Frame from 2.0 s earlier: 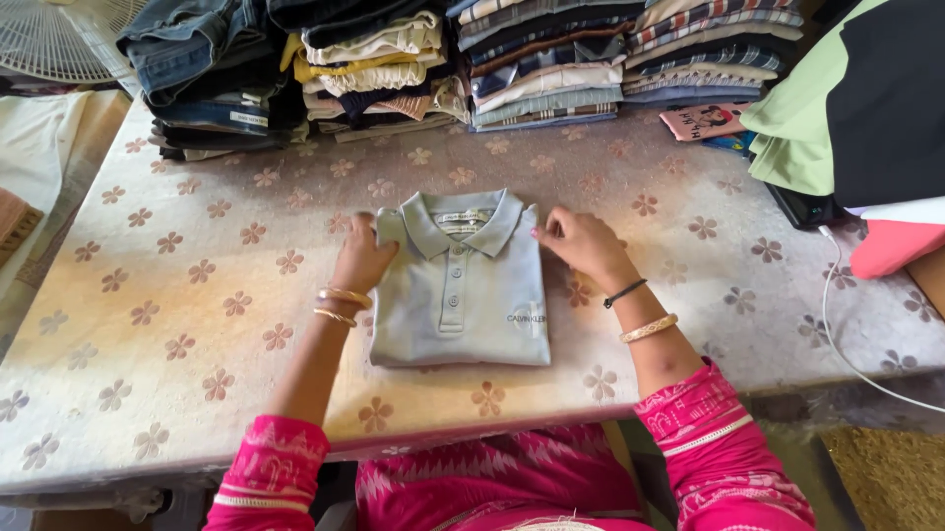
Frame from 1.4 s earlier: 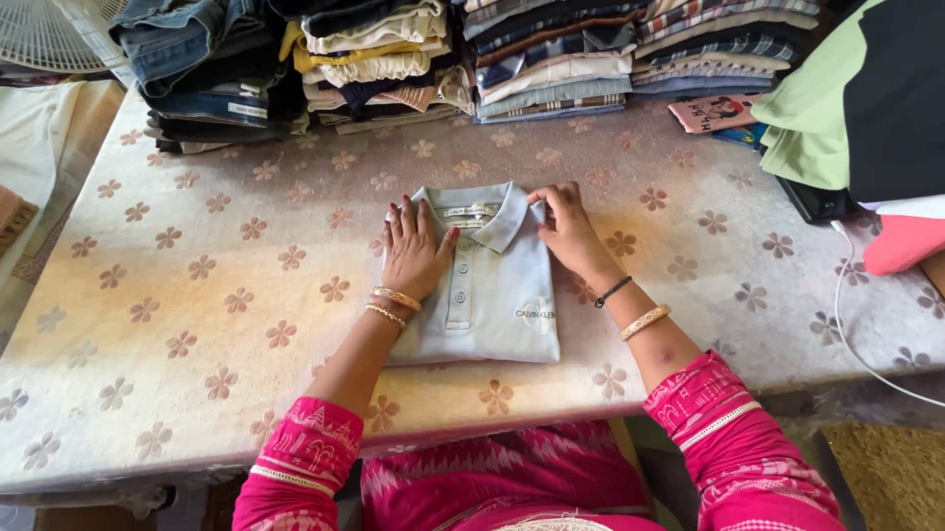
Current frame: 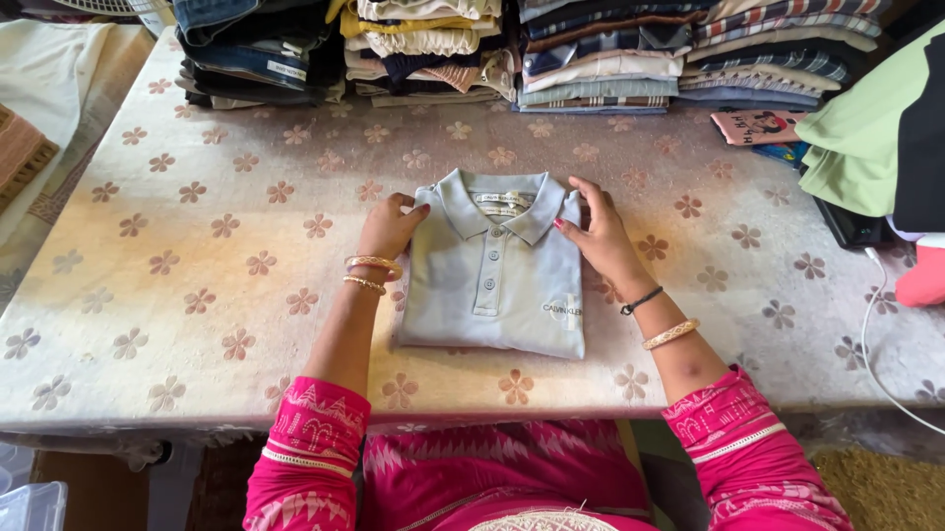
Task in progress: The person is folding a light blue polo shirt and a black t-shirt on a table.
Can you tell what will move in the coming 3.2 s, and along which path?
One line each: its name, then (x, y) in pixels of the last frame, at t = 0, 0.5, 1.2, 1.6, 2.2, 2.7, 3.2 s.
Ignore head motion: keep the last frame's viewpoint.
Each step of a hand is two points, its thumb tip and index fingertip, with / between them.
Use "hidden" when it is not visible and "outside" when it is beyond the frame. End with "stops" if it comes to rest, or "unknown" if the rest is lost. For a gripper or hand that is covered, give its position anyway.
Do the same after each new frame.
light blue polo shirt: (493, 267) (495, 267) (495, 266) (401, 241) (177, 167) (148, 156) (131, 134)
left hand: (426, 207)/(415, 205) (437, 201)/(418, 195) (461, 245)/(462, 183) (375, 220)/(378, 156) (130, 160)/(154, 107) (114, 157)/(112, 113) (260, 161)/(234, 142)
right hand: (556, 224)/(570, 179) (557, 223)/(571, 178) (566, 217)/(578, 178) (573, 218)/(583, 187) (602, 226)/(608, 200) (610, 231)/(614, 204) (587, 237)/(591, 212)

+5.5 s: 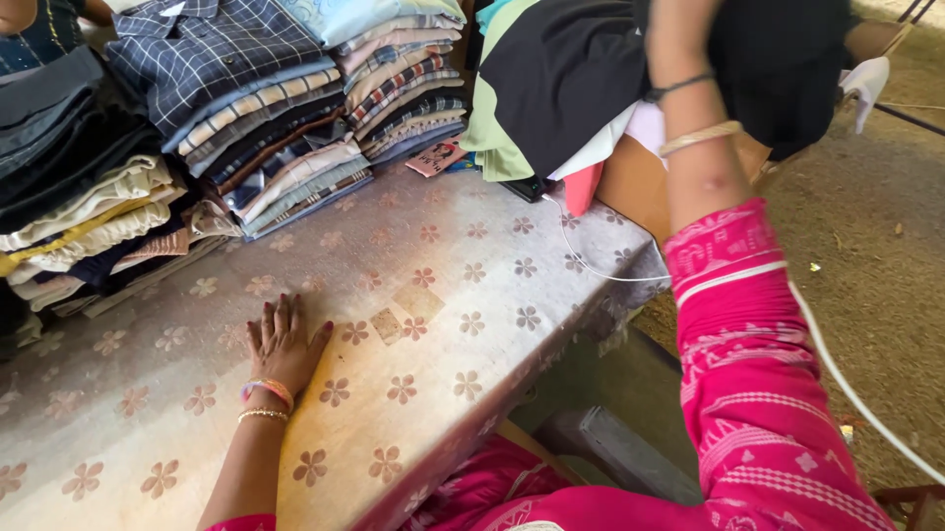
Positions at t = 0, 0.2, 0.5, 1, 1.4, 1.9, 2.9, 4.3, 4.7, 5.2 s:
black t-shirt with red logo: hidden (626, 71) (265, 273) (341, 293) (343, 323) (316, 330) (304, 304) (279, 290) (267, 289) (239, 286)
left hand: (329, 326)/(295, 294) (335, 334)/(304, 296) (339, 333)/(306, 299) (250, 310)/(243, 291) (279, 318)/(256, 301) (216, 319)/(216, 314) (80, 408)/(90, 403) (153, 394)/(148, 395) (17, 385)/(26, 393) outside

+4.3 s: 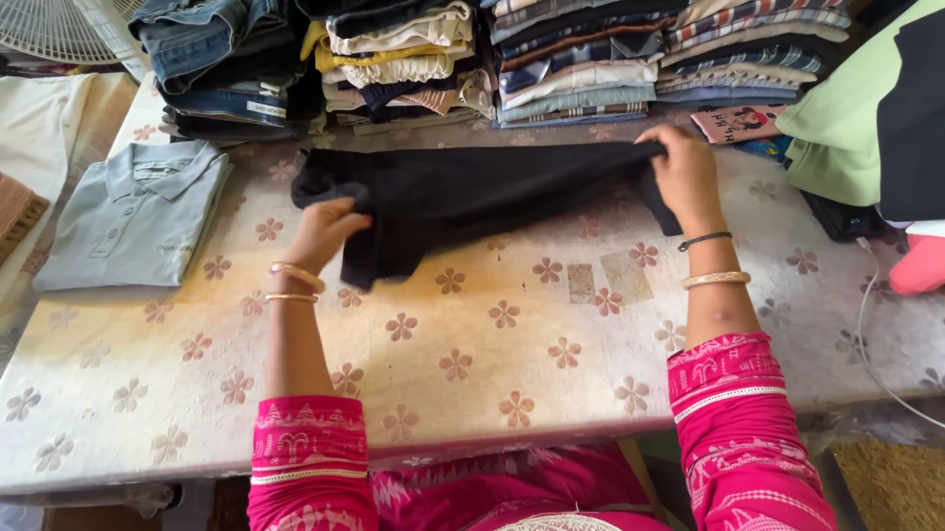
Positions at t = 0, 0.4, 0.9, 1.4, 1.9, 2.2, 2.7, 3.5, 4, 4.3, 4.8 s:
black t-shirt with red logo: (487, 192) (484, 188) (468, 175) (464, 178) (513, 200) (543, 269) (541, 298) (531, 292) (532, 294) (533, 298) (538, 291)
left hand: (361, 227)/(357, 225) (294, 175)/(296, 184) (272, 165)/(278, 177) (181, 128)/(198, 119) outside outside/(130, 23) (361, 184)/(355, 170) (311, 345)/(306, 329) (286, 371)/(258, 341) (297, 417)/(296, 393) (313, 481)/(331, 458)
right hand: (653, 155)/(642, 139) (657, 140)/(672, 126) (643, 124)/(645, 120) (648, 134)/(685, 98) (931, 36)/(910, 34) (847, 50)/(844, 38) (708, 170)/(737, 132) (737, 293)/(747, 269) (761, 336)/(790, 287) (803, 354)/(800, 335) (862, 352)/(864, 356)

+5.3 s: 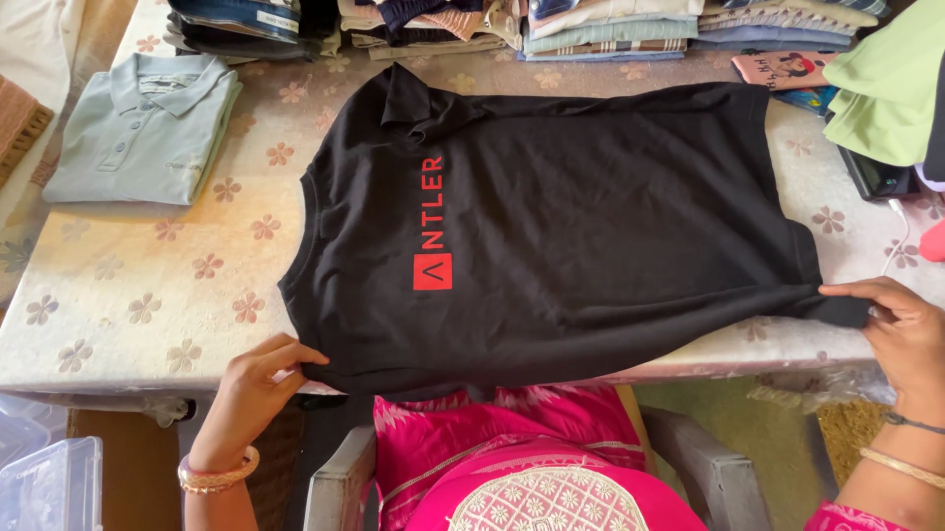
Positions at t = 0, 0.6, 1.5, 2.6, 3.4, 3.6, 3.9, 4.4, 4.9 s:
black t-shirt with red logo: (549, 236) (551, 187) (542, 188) (537, 204) (537, 204) (535, 212) (531, 215) (528, 213) (527, 207)
left hand: (303, 376)/(318, 356) (311, 217)/(303, 216) (248, 275)/(252, 271) (449, 335)/(454, 283) (390, 261)/(360, 224) (393, 237)/(377, 217) (388, 187)/(386, 177) (371, 307)/(366, 293) (374, 321)/(379, 287)
right hand: (847, 322)/(837, 289) (791, 189)/(800, 179) (802, 221)/(805, 204) (713, 264)/(708, 232) (608, 206)/(595, 180) (525, 200)/(511, 179) (462, 204)/(451, 173) (458, 204)/(451, 171) (402, 208)/(387, 180)

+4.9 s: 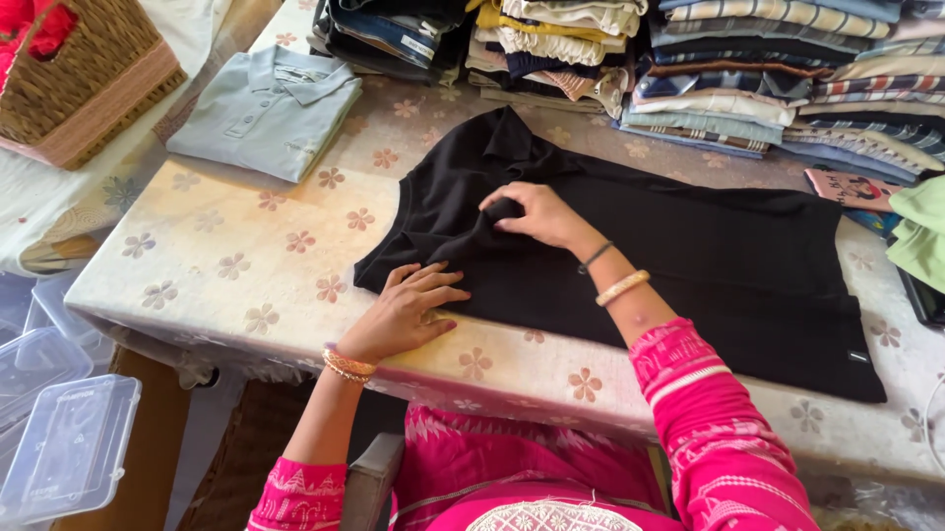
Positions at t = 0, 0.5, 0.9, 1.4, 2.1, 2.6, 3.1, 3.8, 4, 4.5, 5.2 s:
left hand: (453, 327)/(464, 297) (449, 322)/(456, 301) (416, 287)/(416, 247) (403, 283)/(409, 266) (391, 282)/(401, 265) (386, 281)/(399, 271) (386, 280)/(398, 271) (390, 257)/(385, 258) (398, 196)/(390, 191) (412, 160)/(400, 154) (556, 226)/(540, 184)
right hand: (497, 230)/(488, 201) (595, 246)/(585, 249) (556, 274)/(558, 245) (567, 301)/(558, 280) (569, 291)/(565, 282) (571, 244)/(574, 221) (576, 234)/(581, 206) (534, 279)/(529, 232) (540, 268)/(537, 221) (536, 274)/(537, 224) (606, 247)/(611, 207)

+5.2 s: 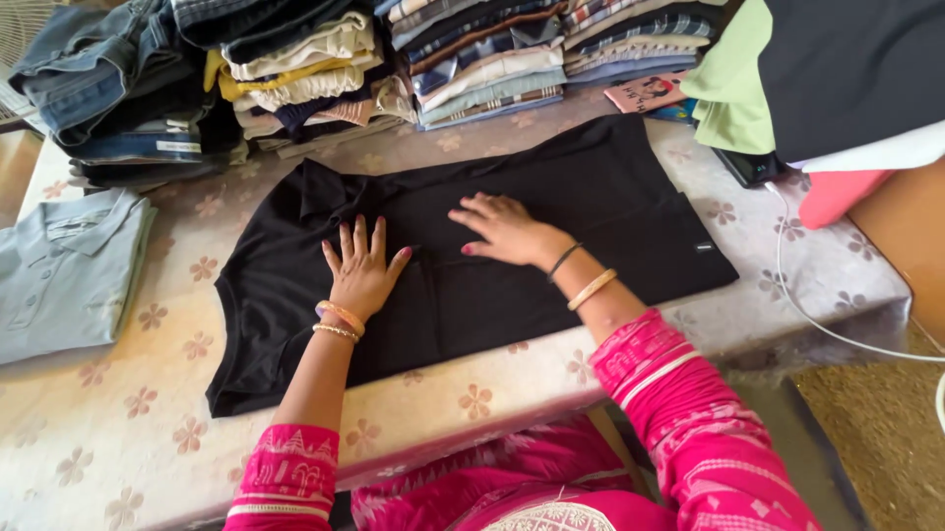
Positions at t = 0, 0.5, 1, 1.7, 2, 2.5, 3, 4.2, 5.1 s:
black t-shirt with red logo: (465, 258) (464, 261) (471, 259) (458, 254) (459, 276) (470, 272) (454, 275) (466, 279) (463, 289)
left hand: (408, 252)/(378, 218) (413, 254)/(379, 221) (412, 250)/(382, 216) (317, 195)/(308, 185) (333, 288)/(318, 282) (335, 304)/(313, 263) (345, 301)/(336, 288) (330, 335)/(340, 279) (336, 340)/(325, 327)
right hand: (464, 249)/(453, 209) (610, 136)/(612, 118) (608, 150)/(595, 136) (605, 153)/(618, 145) (630, 181)/(645, 169) (634, 184)/(655, 175) (635, 150)/(646, 139) (558, 205)/(565, 197) (587, 182)/(591, 200)

